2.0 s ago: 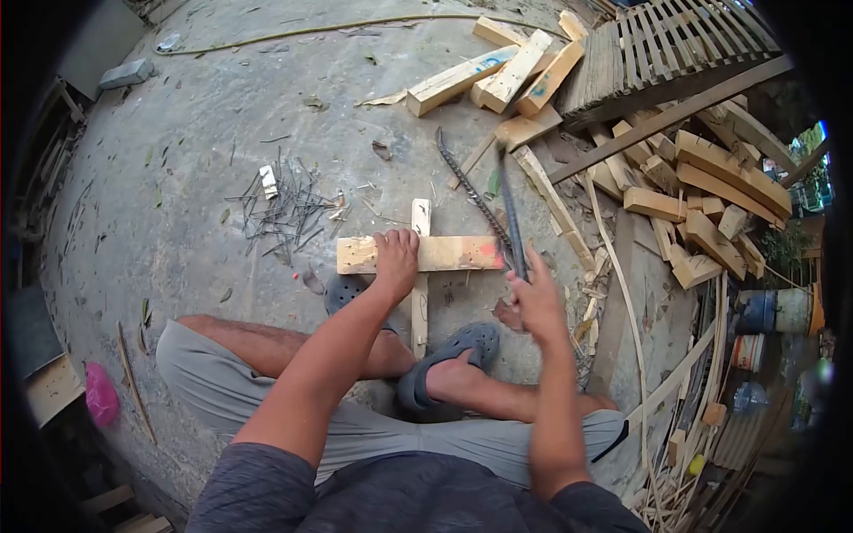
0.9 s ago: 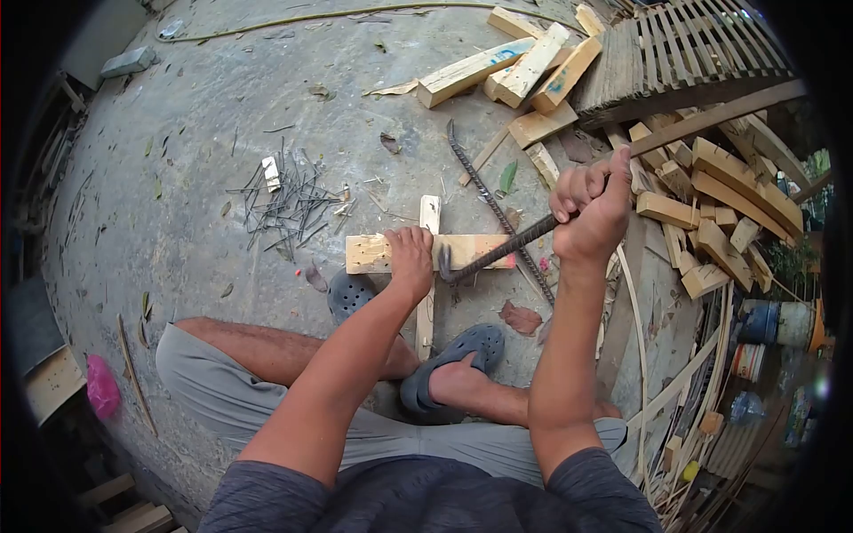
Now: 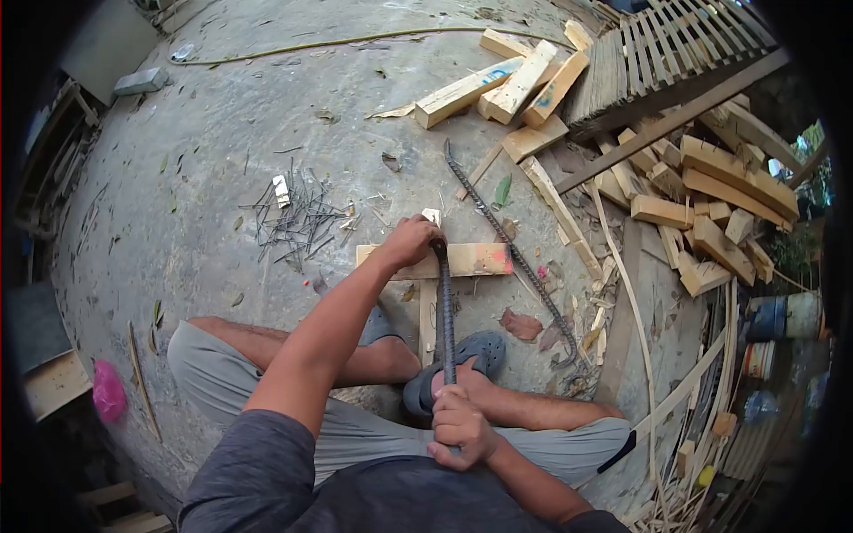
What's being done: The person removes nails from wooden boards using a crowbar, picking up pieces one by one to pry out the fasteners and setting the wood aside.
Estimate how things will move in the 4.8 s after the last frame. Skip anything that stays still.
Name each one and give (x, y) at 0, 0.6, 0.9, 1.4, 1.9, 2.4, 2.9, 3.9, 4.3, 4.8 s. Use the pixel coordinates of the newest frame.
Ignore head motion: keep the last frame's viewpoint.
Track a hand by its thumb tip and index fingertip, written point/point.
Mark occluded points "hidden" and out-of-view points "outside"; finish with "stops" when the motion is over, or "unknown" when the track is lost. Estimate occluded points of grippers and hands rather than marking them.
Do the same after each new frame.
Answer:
short dark steel crowbar with claw: (446, 333) (437, 232) (416, 257) (443, 272) (444, 241) (431, 300) (417, 170) (385, 192) (435, 115) (433, 99)
wooden board with red-painted end: (435, 260) (427, 262) (421, 256) (430, 259) (428, 237) (424, 233) (415, 234) (405, 211) (420, 186) (422, 178)
left hand: (426, 245)/(439, 244) (398, 241)/(395, 239) (400, 229)/(402, 223) (418, 225)/(419, 223) (397, 209)/(394, 212) (401, 228)/(413, 224) (402, 269)/(390, 229) (399, 244)/(393, 200) (421, 219)/(410, 172) (420, 211)/(417, 166)
right hand: (435, 445)/(449, 442) (445, 153)/(465, 188) (458, 274)/(456, 293) (515, 318)/(498, 337) (512, 232)/(503, 280) (440, 400)/(446, 404) (445, 61)/(446, 105) (429, 178)/(420, 221) (462, 1)/(467, 39) outside/(462, 33)

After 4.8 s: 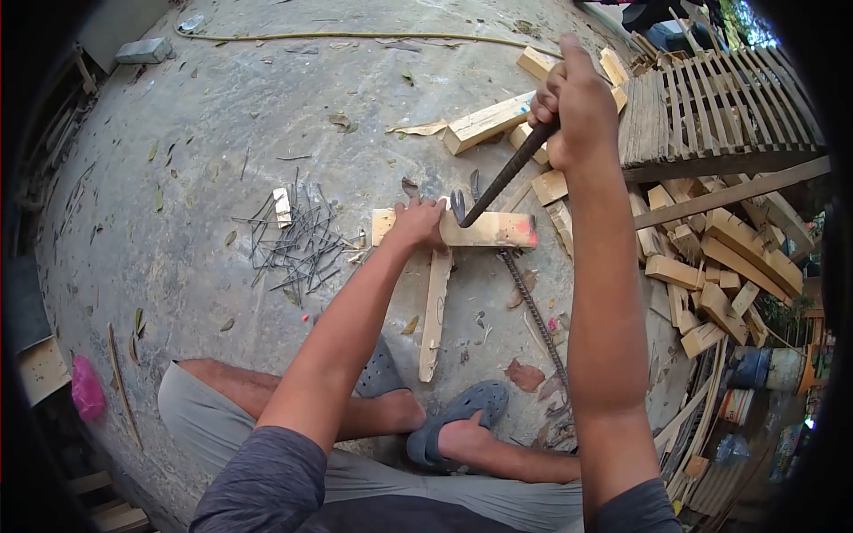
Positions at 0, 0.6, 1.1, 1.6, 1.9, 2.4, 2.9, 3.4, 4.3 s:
short dark steel crowbar with claw: (512, 168) (507, 190) (468, 332) (456, 390) (491, 386) (461, 401) (535, 423) (547, 417) (559, 422)
wooden board with red-painted end: (454, 228) (451, 226) (472, 256) (484, 319) (484, 319) (484, 319) (452, 307) (456, 347) (440, 293)
left hand: (442, 257)/(443, 202) (443, 258)/(447, 204) (432, 229)/(439, 217) (417, 247)/(427, 243) (419, 254)/(415, 252) (409, 261)/(410, 257) (410, 313)/(394, 267) (428, 344)/(459, 352) (462, 293)/(433, 270)
right hand: (569, 37)/(571, 91) (599, 108)/(583, 164) (519, 416)/(518, 413) (435, 519)/(453, 510) (507, 451)/(500, 460) (519, 468)/(511, 467) (614, 463)/(595, 473) (615, 446)/(598, 452) (631, 445)/(611, 450)

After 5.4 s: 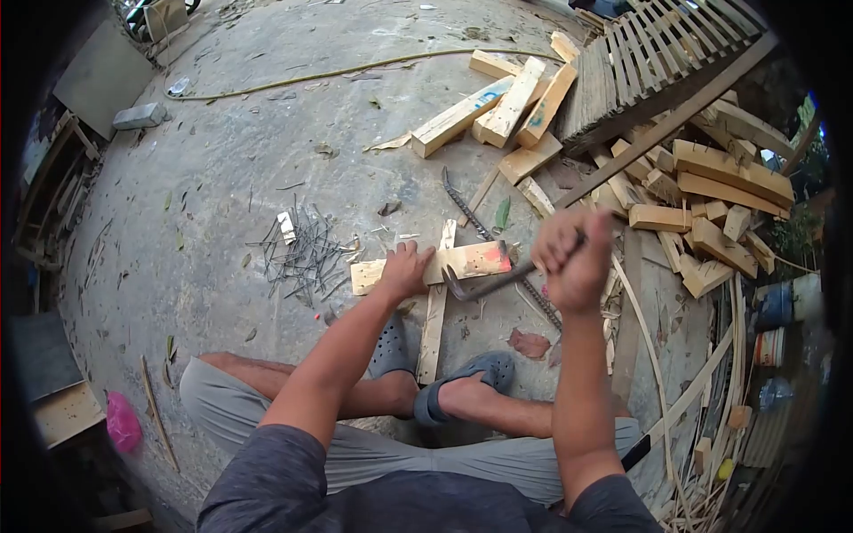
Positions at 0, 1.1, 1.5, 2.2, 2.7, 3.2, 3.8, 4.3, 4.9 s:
short dark steel crowbar with claw: (513, 276) (474, 289) (436, 343) (545, 287) (538, 339) stops
wooden board with red-painted end: (431, 268) (430, 268) (433, 275) (439, 276) (471, 277) (479, 266) (444, 255) (342, 247) (342, 247)
thick tan wooden beam with nails: (708, 274) (708, 274) (708, 274) (708, 274) (708, 274) (715, 293) (657, 398) (479, 261) (411, 255)
left hand: (425, 289)/(431, 248) (425, 289)/(432, 250) (436, 258)/(451, 254) (429, 309)/(420, 262) (459, 296)/(455, 256) (461, 296)/(453, 258) (436, 255)/(428, 251) (468, 256)/(469, 271) (411, 251)/(403, 266)
right hand: (609, 205)/(570, 249) (521, 328)/(500, 332) (420, 444)/(434, 437) (578, 273)/(572, 298) (639, 267)/(644, 283) (693, 301)/(701, 313) (641, 431)/(621, 427) (458, 391)/(449, 361) (427, 341)/(449, 329)

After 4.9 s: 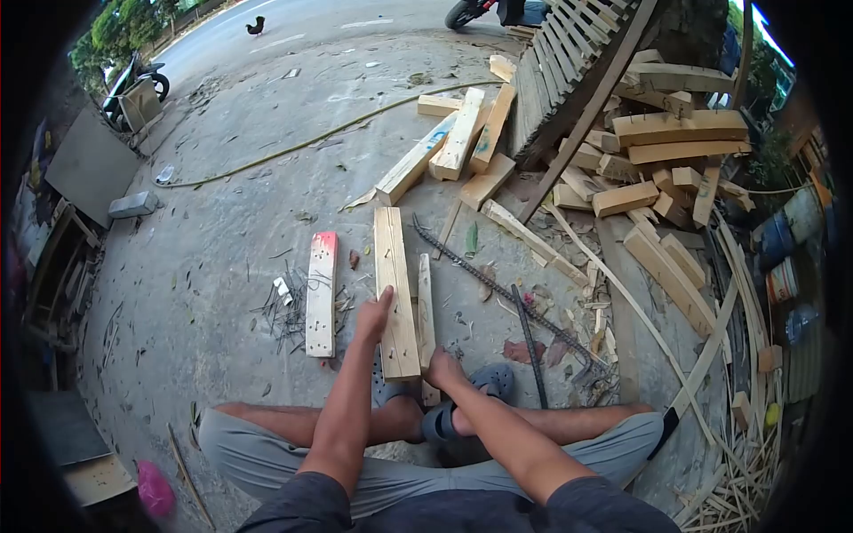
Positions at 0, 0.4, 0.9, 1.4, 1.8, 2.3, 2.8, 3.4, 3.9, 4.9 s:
short dark steel crowbar with claw: (530, 346) (530, 346) (530, 346) (533, 335) (503, 345) (528, 336) (485, 256) (370, 223) (405, 281) (608, 358)
wooden board with red-painted end: (321, 293) (321, 293) (321, 293) (344, 266) (402, 307) (389, 299) (383, 303) (382, 299) (430, 281) (527, 321)
narrow pale wooden strip: (426, 326) (535, 261) (547, 310) stops
thick tan wooden beam with nails: (395, 293) (422, 300) (415, 303) stops
left hand: (390, 288)/(388, 303) (419, 305)/(411, 315) (368, 314)/(346, 309) (351, 315)/(334, 293) (386, 335)/(378, 301) (384, 332)/(375, 297) (388, 339)/(379, 303) (390, 340)/(379, 306) (399, 331)/(388, 299) (340, 293)/(326, 276)
right hand: (423, 367)/(443, 353) (531, 302)/(549, 289) (539, 393)/(557, 384) (535, 348)/(539, 341) (514, 364)/(516, 371) (516, 326)/(519, 322) (570, 203)/(527, 229) (338, 132)/(349, 169) (377, 270)/(396, 274) (601, 343)/(594, 358)

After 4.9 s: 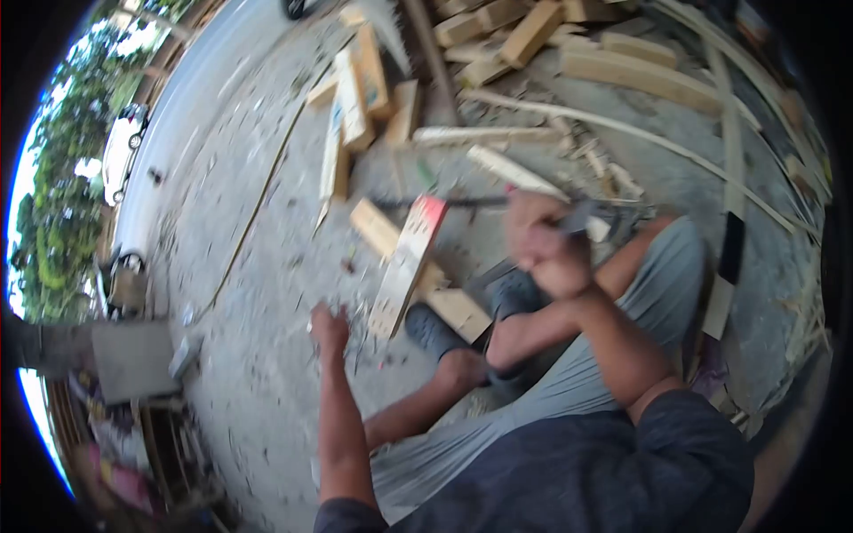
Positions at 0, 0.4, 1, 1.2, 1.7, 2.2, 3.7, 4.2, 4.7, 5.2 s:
short dark steel crowbar with claw: (566, 229) (506, 243) (424, 263) (380, 258) (345, 295) (383, 345) (443, 358) (454, 351) (526, 274) (598, 200)
wooden board with red-painted end: (407, 265) (357, 285) (373, 310) (373, 308) (380, 306) (421, 283) (416, 291) (418, 290) (418, 290) (427, 273)
left hand: (343, 306)/(325, 301) (403, 313)/(375, 282) (416, 318)/(394, 285) (418, 314)/(395, 284) (416, 304)/(400, 285) (423, 302)/(404, 281) (427, 330)/(406, 298) (395, 291)/(404, 279) (375, 307)/(347, 294) (415, 284)/(429, 260)
right hand: (525, 227)/(532, 247) (485, 213)/(509, 236) (409, 179)/(430, 222) (318, 207)/(348, 225) (300, 279)/(322, 285) (367, 390)/(387, 384) (497, 453)/(515, 437) (512, 432)/(537, 418) (584, 213)/(612, 261) (591, 174)/(591, 203)

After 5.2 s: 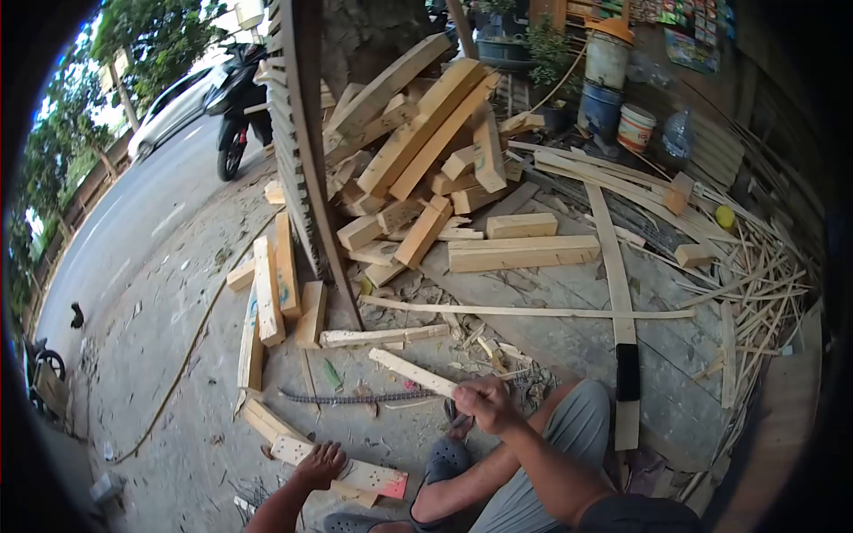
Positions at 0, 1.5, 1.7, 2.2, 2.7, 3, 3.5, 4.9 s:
short dark steel crowbar with claw: (469, 406) (452, 442) (408, 467) (242, 462) (238, 503) (296, 509) (293, 503) (318, 514)
wooden board with red-painted end: (340, 468) (279, 449) (319, 471) (310, 463) (314, 462) stops
left hand: (332, 472)/(342, 453) (302, 464)/(263, 454) (329, 493)/(305, 464) (320, 485)/(291, 468) (318, 488)/(290, 468) (294, 459)/(293, 447) (243, 480)/(234, 476) (274, 468)/(273, 463)
right hand: (458, 392)/(464, 410) (476, 402)/(483, 420) (434, 412)/(447, 436) (189, 398)/(220, 420) (226, 490)/(254, 494) outside outside/(344, 521) outside

